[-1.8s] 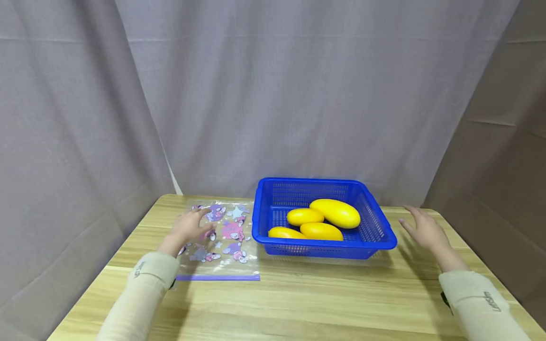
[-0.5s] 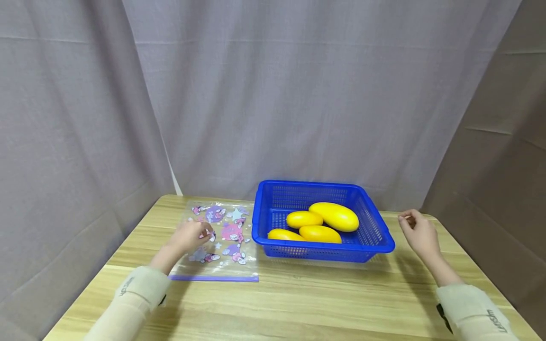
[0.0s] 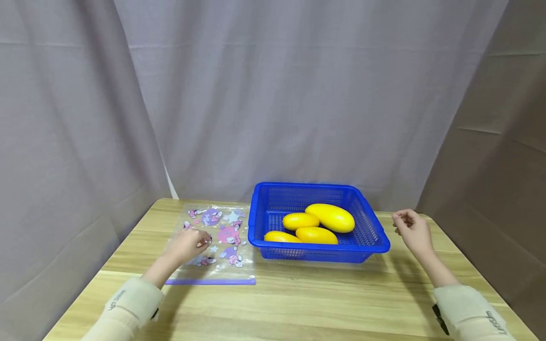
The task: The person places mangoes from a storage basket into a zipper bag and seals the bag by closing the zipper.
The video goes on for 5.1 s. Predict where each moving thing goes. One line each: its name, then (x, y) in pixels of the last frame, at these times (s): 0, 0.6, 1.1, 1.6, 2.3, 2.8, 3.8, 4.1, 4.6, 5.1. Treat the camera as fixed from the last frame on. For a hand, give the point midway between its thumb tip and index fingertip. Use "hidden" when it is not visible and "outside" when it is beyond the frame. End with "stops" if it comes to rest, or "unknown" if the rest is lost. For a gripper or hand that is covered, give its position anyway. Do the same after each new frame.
left hand: (219, 242) (216, 247) (216, 251) (221, 256) (226, 265) (224, 265) (221, 277) (223, 275) (214, 275) (213, 275)
right hand: (402, 216) (389, 212) (374, 214) (361, 218) (336, 230) (309, 237) (284, 265) (283, 268) (280, 275) (272, 280)

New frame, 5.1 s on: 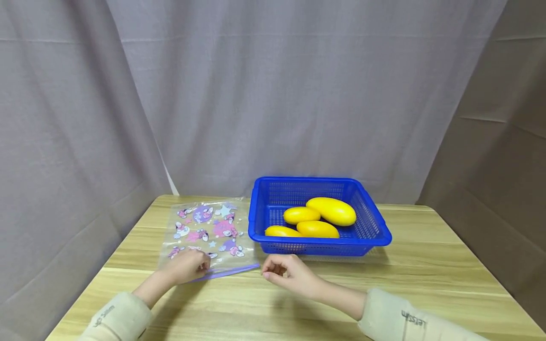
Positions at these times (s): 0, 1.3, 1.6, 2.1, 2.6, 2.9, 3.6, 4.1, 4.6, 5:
left hand: (214, 270) (215, 249) (214, 248) (212, 245) (202, 243) (194, 240) (198, 241) (194, 237) (193, 231) (190, 228)
right hand: (273, 274) (236, 274) (237, 266) (238, 259) (241, 240) (239, 232) (241, 237) (240, 242) (244, 249) (248, 250)

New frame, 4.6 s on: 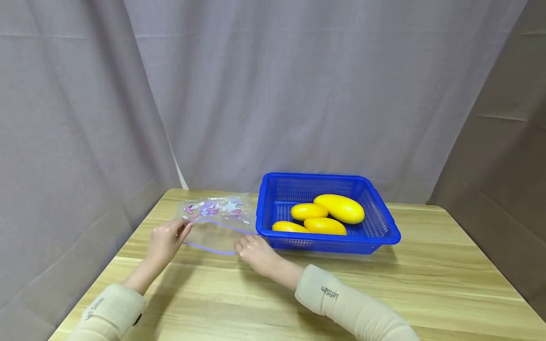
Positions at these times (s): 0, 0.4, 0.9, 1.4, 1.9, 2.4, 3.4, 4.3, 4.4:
right hand: (252, 243) (255, 245) (251, 249) (254, 252) (255, 253) (258, 250) (276, 247) (291, 235) (293, 234)

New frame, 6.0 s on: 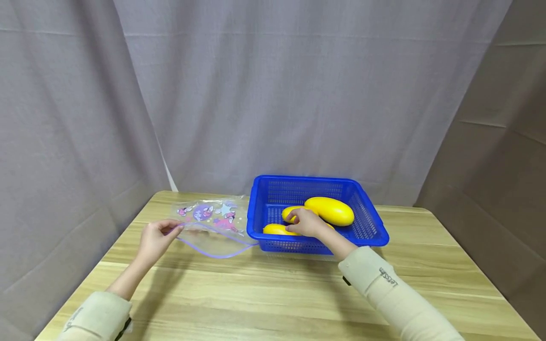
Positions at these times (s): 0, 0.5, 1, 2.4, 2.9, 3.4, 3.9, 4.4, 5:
yellow mango: (281, 232) (281, 232) (281, 232) hidden (279, 230) (280, 230) (281, 228) (282, 226) (283, 221)

